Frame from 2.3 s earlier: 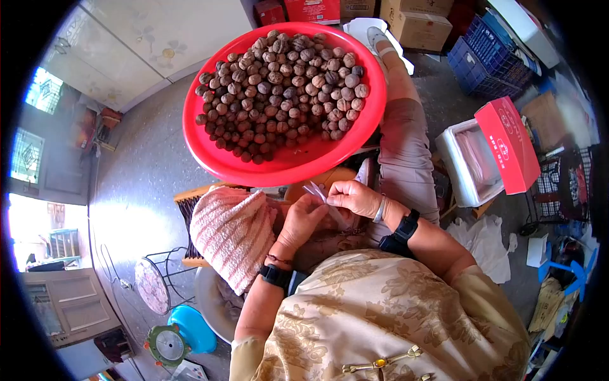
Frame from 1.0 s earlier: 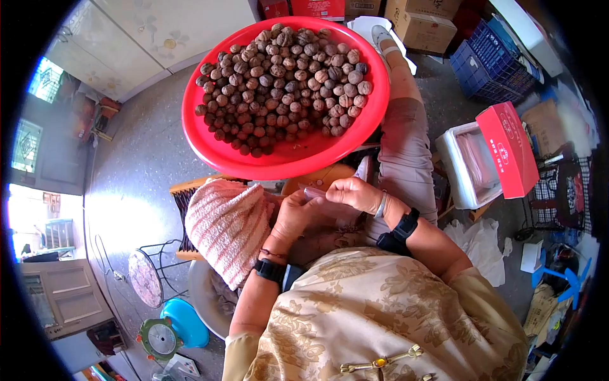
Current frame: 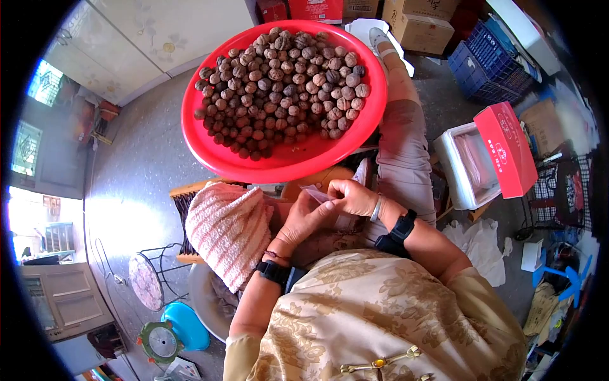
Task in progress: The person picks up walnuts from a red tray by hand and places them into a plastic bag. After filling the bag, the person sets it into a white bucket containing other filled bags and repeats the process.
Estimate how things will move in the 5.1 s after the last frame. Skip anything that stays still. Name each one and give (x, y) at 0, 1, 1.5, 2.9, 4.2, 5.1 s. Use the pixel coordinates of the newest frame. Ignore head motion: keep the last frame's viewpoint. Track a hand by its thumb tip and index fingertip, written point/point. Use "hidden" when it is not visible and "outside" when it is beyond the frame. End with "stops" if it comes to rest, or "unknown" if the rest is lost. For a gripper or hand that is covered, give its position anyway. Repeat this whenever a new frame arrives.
clear plastic bag: (322, 200) (323, 190) (328, 188) (330, 182) stops
left hand: (330, 198)/(324, 193) (299, 189)/(299, 186) (305, 194)/(307, 181) (296, 111)/(298, 101) (320, 184)/(317, 168) (306, 177)/(306, 173)
right hand: (327, 202)/(330, 198) (339, 186)/(343, 184) (339, 179)/(345, 182) (340, 170)/(347, 171) (335, 178)/(337, 177) (340, 177)/(339, 173)

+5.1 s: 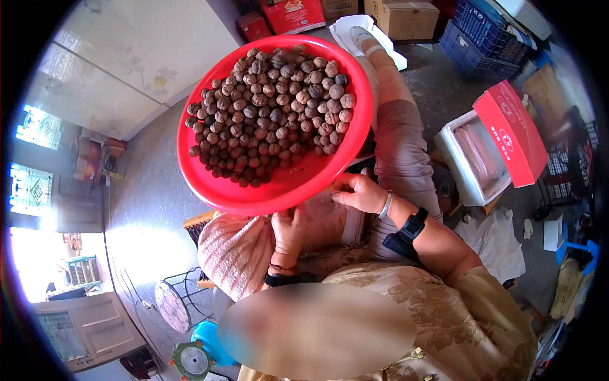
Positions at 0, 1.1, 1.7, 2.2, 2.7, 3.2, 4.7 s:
light brown walnut: hidden hidden hidden hidden (281, 132) (286, 163) hidden
left hand: (301, 201)/(301, 197) (304, 199)/(301, 198) (314, 220)/(314, 214) (285, 139)/(281, 128) (284, 132)/(277, 126) (283, 159)/(287, 160) (307, 203)/(306, 192)

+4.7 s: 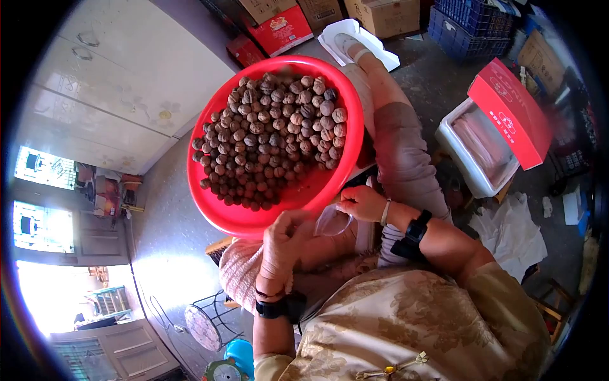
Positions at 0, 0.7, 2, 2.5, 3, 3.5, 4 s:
brown walnut: hidden hidden (308, 207) (328, 221) hidden hidden hidden
left hand: (308, 222)/(307, 212) (276, 174)/(276, 167) (307, 214)/(303, 202) (327, 230)/(320, 217) (321, 233)/(320, 222) (286, 197)/(282, 188) (289, 176)/(287, 177)

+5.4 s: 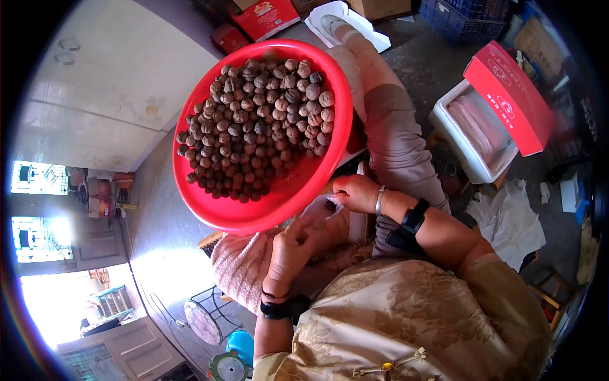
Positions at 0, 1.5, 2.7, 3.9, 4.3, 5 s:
brown walnut: hidden (278, 163) (289, 198) hidden hidden hidden
left hand: (315, 230)/(309, 217) (276, 164)/(277, 160) (286, 205)/(282, 192) (299, 221)/(296, 209) (276, 169)/(273, 157) (288, 163)/(289, 158)

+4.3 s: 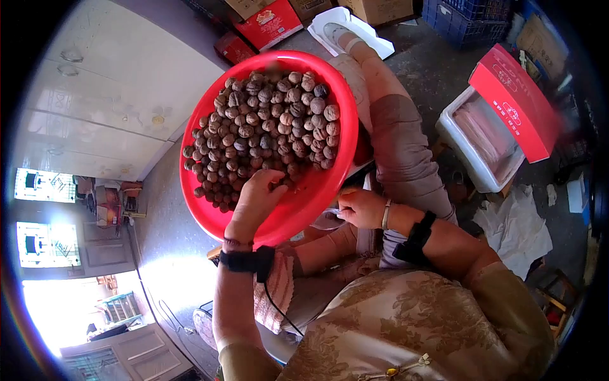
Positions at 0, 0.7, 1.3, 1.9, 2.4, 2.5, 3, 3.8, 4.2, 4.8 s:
handful of walnuts: hidden hidden hidden hidden hidden hidden (305, 186) (266, 185) (260, 227) (307, 242)
left hand: (282, 186)/(279, 173) (294, 178)/(295, 173) (296, 184)/(296, 172) (301, 186)/(300, 177) (310, 186)/(311, 167) (313, 189)/(316, 170) (312, 195)/(313, 177) (266, 166)/(274, 166) (249, 209)/(261, 197) (317, 239)/(323, 233)

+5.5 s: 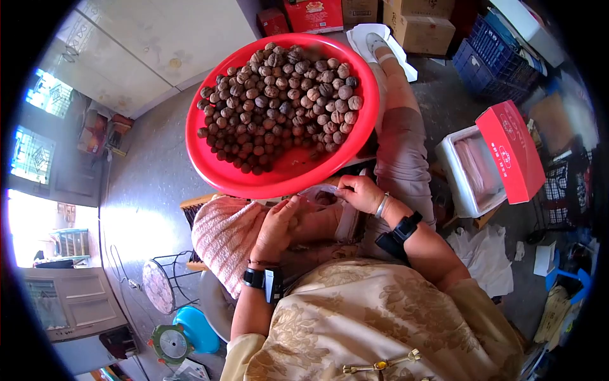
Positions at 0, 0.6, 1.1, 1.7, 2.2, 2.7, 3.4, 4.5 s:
handful of walnuts: (294, 219) (304, 215) (301, 205) hidden hidden hidden hidden hidden
left hand: (294, 197)/(306, 201) (304, 192)/(314, 197) (297, 195)/(303, 190) (309, 193)/(315, 194) (316, 205)/(318, 201) (297, 151)/(299, 146) (316, 151)/(320, 137) (322, 157)/(322, 152)

